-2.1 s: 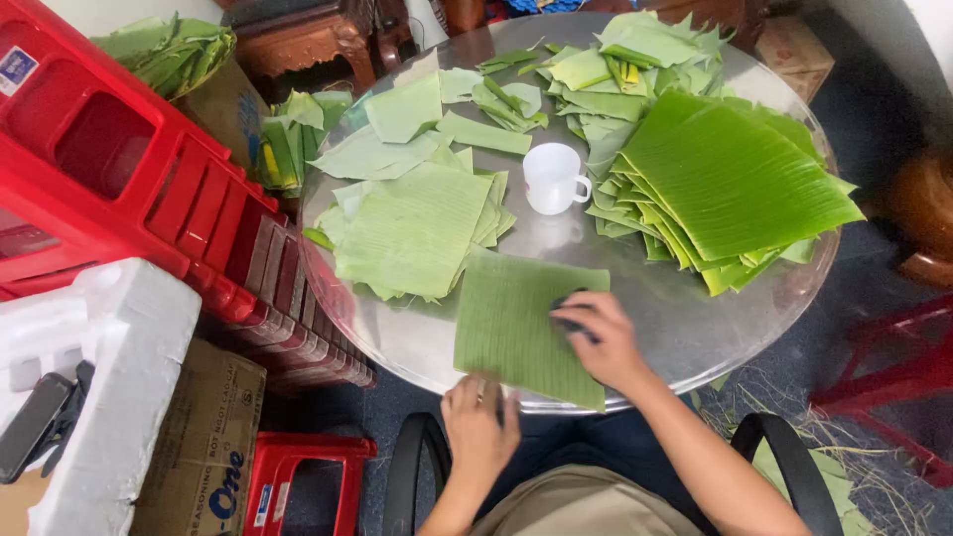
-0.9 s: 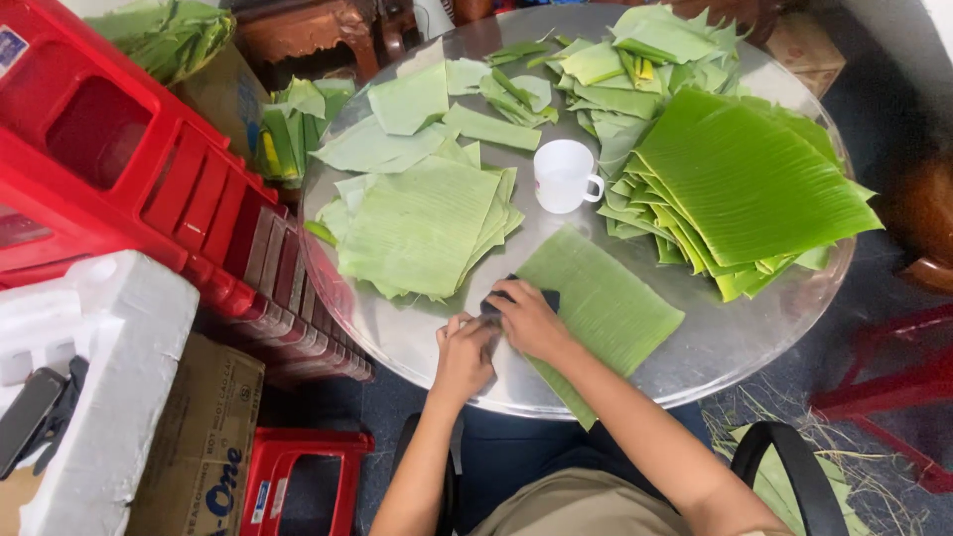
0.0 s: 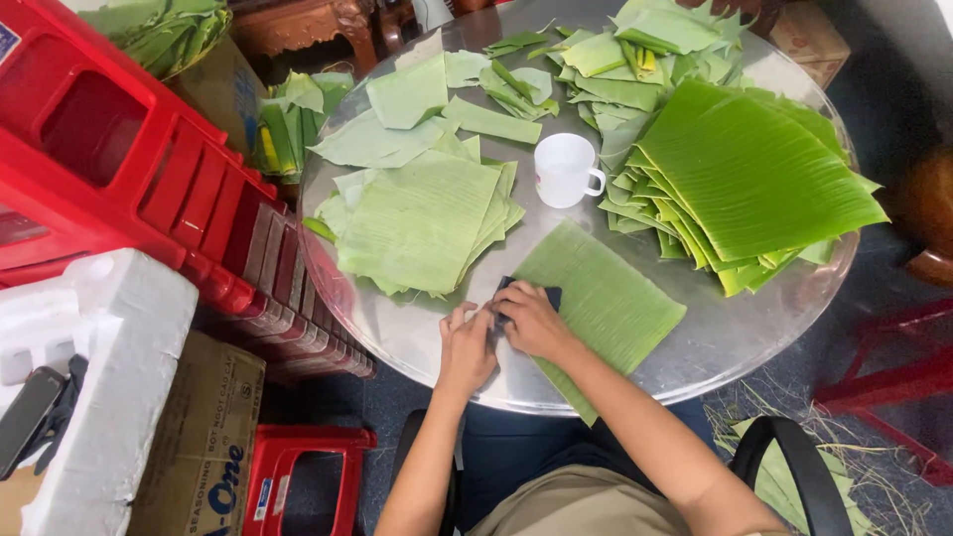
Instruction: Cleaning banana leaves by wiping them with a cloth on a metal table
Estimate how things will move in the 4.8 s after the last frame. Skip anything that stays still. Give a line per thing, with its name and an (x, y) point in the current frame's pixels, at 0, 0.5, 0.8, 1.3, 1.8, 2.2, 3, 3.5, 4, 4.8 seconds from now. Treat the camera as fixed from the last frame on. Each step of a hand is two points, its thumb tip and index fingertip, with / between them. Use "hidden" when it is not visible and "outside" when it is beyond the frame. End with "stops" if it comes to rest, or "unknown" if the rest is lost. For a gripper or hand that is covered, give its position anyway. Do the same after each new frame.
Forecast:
dark wiping cloth: (526, 298) (527, 302) (550, 324) (602, 387) (537, 306) (576, 260) (576, 233) (585, 239) (534, 296) (563, 293)
small square banana leaf: (593, 316) (592, 316) (587, 313) (587, 314) (591, 324) (581, 329) (574, 331) (576, 331) (572, 318) (568, 322)
left hand: (482, 336)/(491, 331) (489, 346)/(492, 305) (489, 343)/(496, 312) (540, 347)/(497, 314) (529, 348)/(497, 302) (525, 349)/(495, 301) (523, 349)/(492, 298) (520, 351)/(490, 301) (511, 346)/(480, 297) (512, 366)/(478, 300)
right hand: (508, 324)/(496, 315) (512, 329)/(504, 323) (538, 358)/(528, 351) (606, 417)/(593, 427) (537, 313)/(520, 297) (566, 279)/(554, 265) (579, 239)/(572, 228) (584, 255)/(571, 238) (526, 311)/(511, 291) (558, 301)/(545, 286)

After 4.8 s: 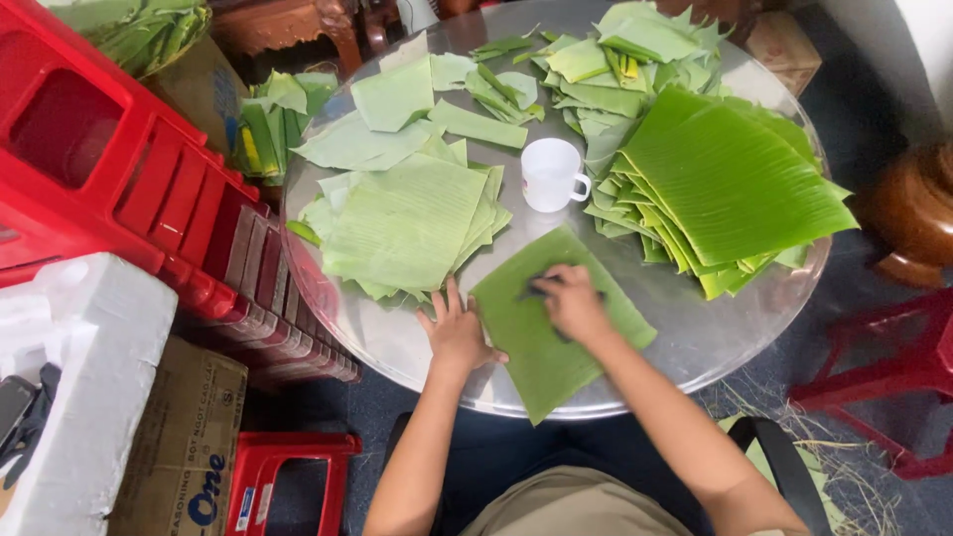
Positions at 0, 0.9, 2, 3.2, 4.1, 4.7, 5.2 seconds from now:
dark wiping cloth: (554, 293) (550, 306) (539, 366) (641, 306) (573, 316) (710, 289) (643, 301)
left hand: (504, 365)/(470, 300) (531, 397)/(499, 351) (535, 411)/(502, 359) (540, 423)/(502, 356) (525, 419)/(536, 419) (497, 388)/(509, 391) (473, 307)/(473, 309)
right hand: (549, 301)/(536, 286) (554, 318)/(538, 306) (518, 368)/(504, 354) (636, 319)/(629, 298) (576, 323)/(557, 305) (726, 277)/(718, 256) (630, 294)/(636, 275)

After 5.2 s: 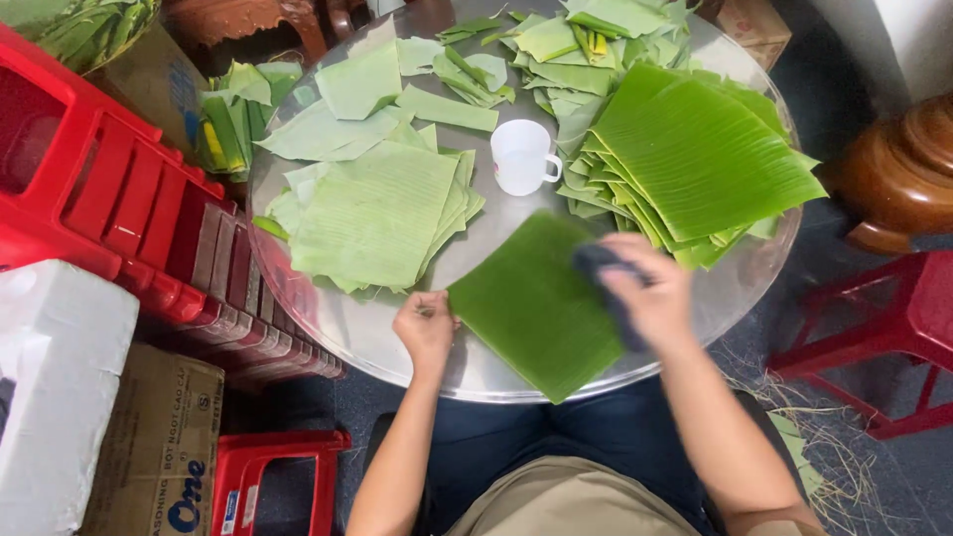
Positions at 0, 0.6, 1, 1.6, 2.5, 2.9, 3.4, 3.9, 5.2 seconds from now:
dark wiping cloth: (610, 280) (478, 307) (553, 229) (513, 336) (503, 305) (548, 307) (650, 305) (739, 408) (710, 385)
small square banana leaf: (542, 305) (561, 312) (549, 313) (554, 306) (547, 309) (546, 308) (540, 308) (591, 281) (700, 149)
large rectangular banana leaf: (375, 214) (375, 214) (375, 214) (375, 214) (375, 214) (375, 214) (375, 214) (375, 214) (396, 238)
left hand: (445, 296)/(446, 299) (437, 332)/(443, 317) (440, 326)/(442, 325) (443, 321)/(442, 323) (459, 338)/(436, 318) (462, 324)/(442, 319) (463, 323)/(449, 303) (497, 274)/(501, 265) (424, 327)/(425, 311)
right hand: (597, 273)/(602, 254) (460, 321)/(445, 314) (547, 242)/(540, 224) (497, 357)/(481, 340) (496, 325)/(476, 312) (527, 330)/(509, 321) (634, 318)/(618, 296) (718, 401)/(699, 388) (701, 376)/(689, 358)

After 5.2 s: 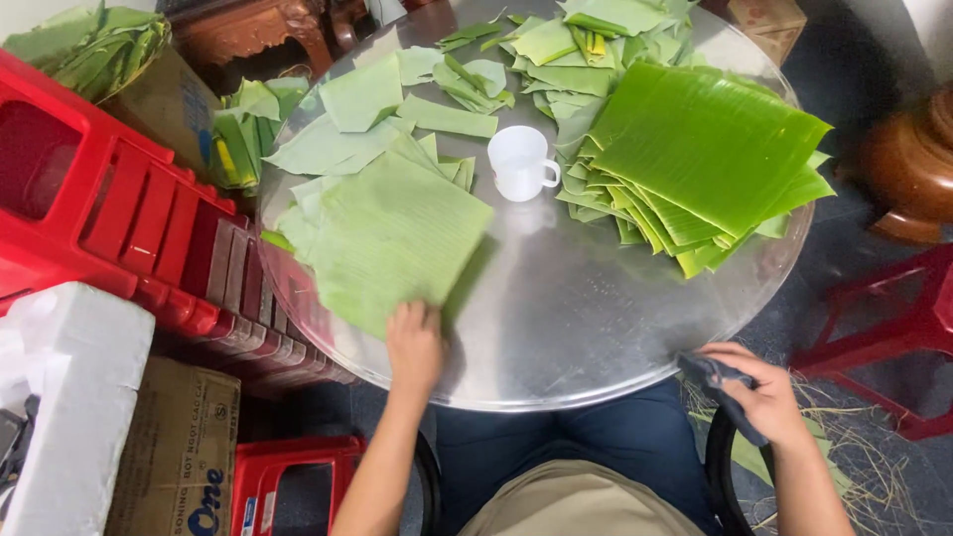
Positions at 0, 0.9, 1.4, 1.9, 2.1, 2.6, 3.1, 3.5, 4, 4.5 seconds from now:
dark wiping cloth: (722, 387) (575, 318) (444, 310) (443, 313) (447, 311) (453, 310) (452, 309) (484, 325) (534, 346) (597, 386)
large rectangular banana leaf: (399, 246) (548, 312) (557, 301) (554, 300) (555, 300) (557, 300) (556, 299) (549, 301) (546, 304) (544, 309)
left hand: (430, 333)/(431, 316) (447, 346)/(450, 341) (424, 353)/(429, 345) (416, 363)/(425, 354) (401, 361)/(411, 351) (414, 356)/(423, 333) (422, 354)/(425, 332) (425, 358)/(427, 336) (454, 350)/(427, 335) (461, 350)/(426, 336)
right hand: (713, 378)/(700, 360) (561, 325)/(554, 308) (428, 331)/(413, 320) (437, 336)/(421, 330) (437, 337)/(426, 335) (440, 334)/(434, 331) (438, 330)/(436, 333) (476, 353)/(460, 347) (527, 375)/(507, 371) (596, 405)/(581, 415)

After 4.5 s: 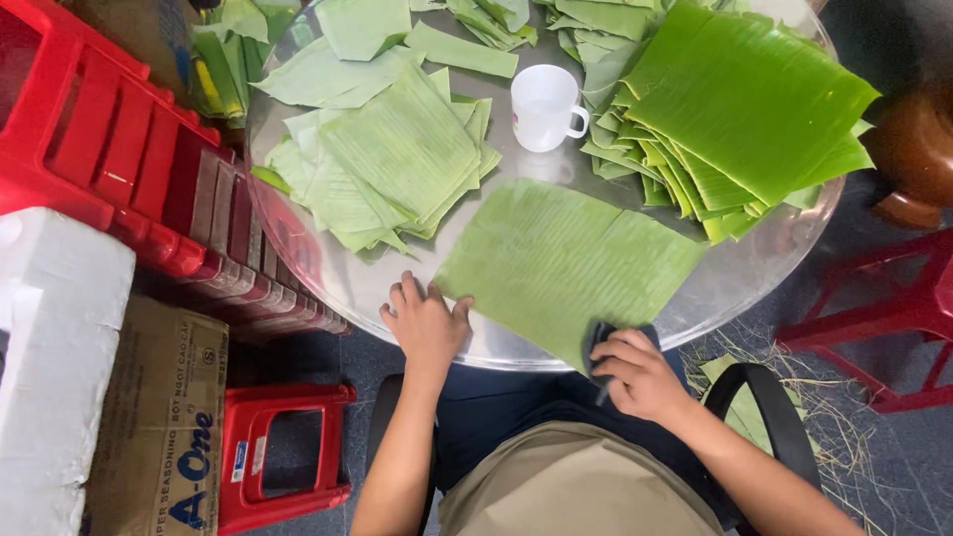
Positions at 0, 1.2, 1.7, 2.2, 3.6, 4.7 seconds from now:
dark wiping cloth: (614, 350) (531, 203) (572, 198) (516, 226) (593, 228) (556, 250)
large rectangular banana leaf: (566, 268) (566, 299) (565, 299) (566, 296) (557, 285) (526, 261)
left hand: (469, 306)/(433, 289) (454, 298)/(429, 273) (454, 300)/(429, 275) (453, 299)/(429, 275) (450, 299)/(422, 276) (533, 345)/(485, 298)
right hand: (612, 369)/(595, 379) (522, 193)/(511, 190) (558, 204)/(546, 183) (501, 232)/(482, 217) (580, 235)/(567, 218) (528, 261)/(522, 250)

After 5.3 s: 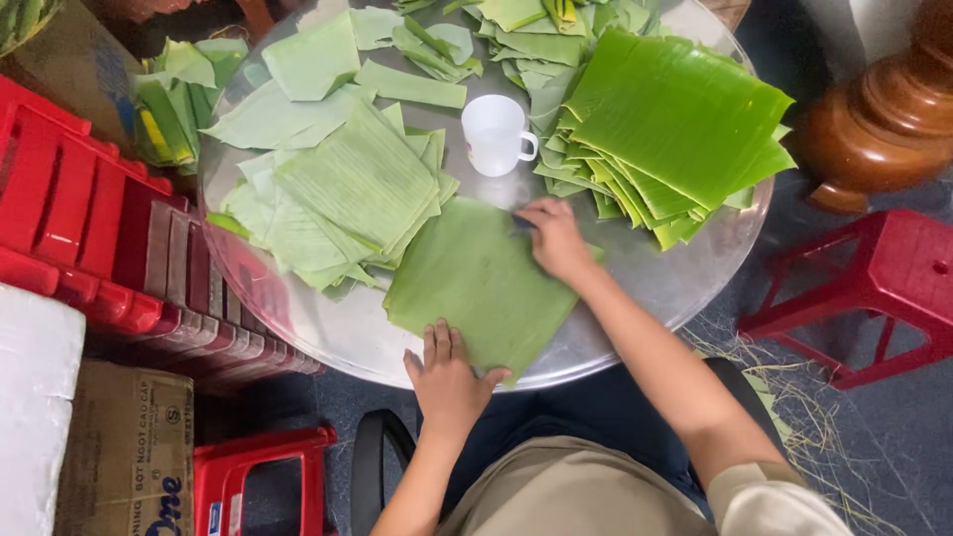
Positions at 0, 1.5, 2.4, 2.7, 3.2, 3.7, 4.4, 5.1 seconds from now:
dark wiping cloth: (533, 222) (504, 323) (785, 281) (759, 277) (459, 289) (493, 223) (512, 333) (599, 316)
large rectangular banana leaf: (488, 287) (492, 284) (594, 325) (562, 293) (541, 281) (536, 289) (534, 281) (537, 290)
left hand: (504, 376)/(454, 331) (508, 386)/(451, 331) (481, 324)/(502, 325) (434, 278)/(432, 269) (440, 323)/(443, 321) (434, 331)/(444, 322) (443, 324)/(442, 320) (462, 321)/(440, 280)
right hand: (533, 228)/(517, 219) (500, 358)/(479, 330) (815, 263)/(813, 247) (784, 268)/(782, 251) (436, 299)/(425, 292) (480, 223)/(477, 220) (495, 355)/(487, 345) (594, 327)/(594, 312)

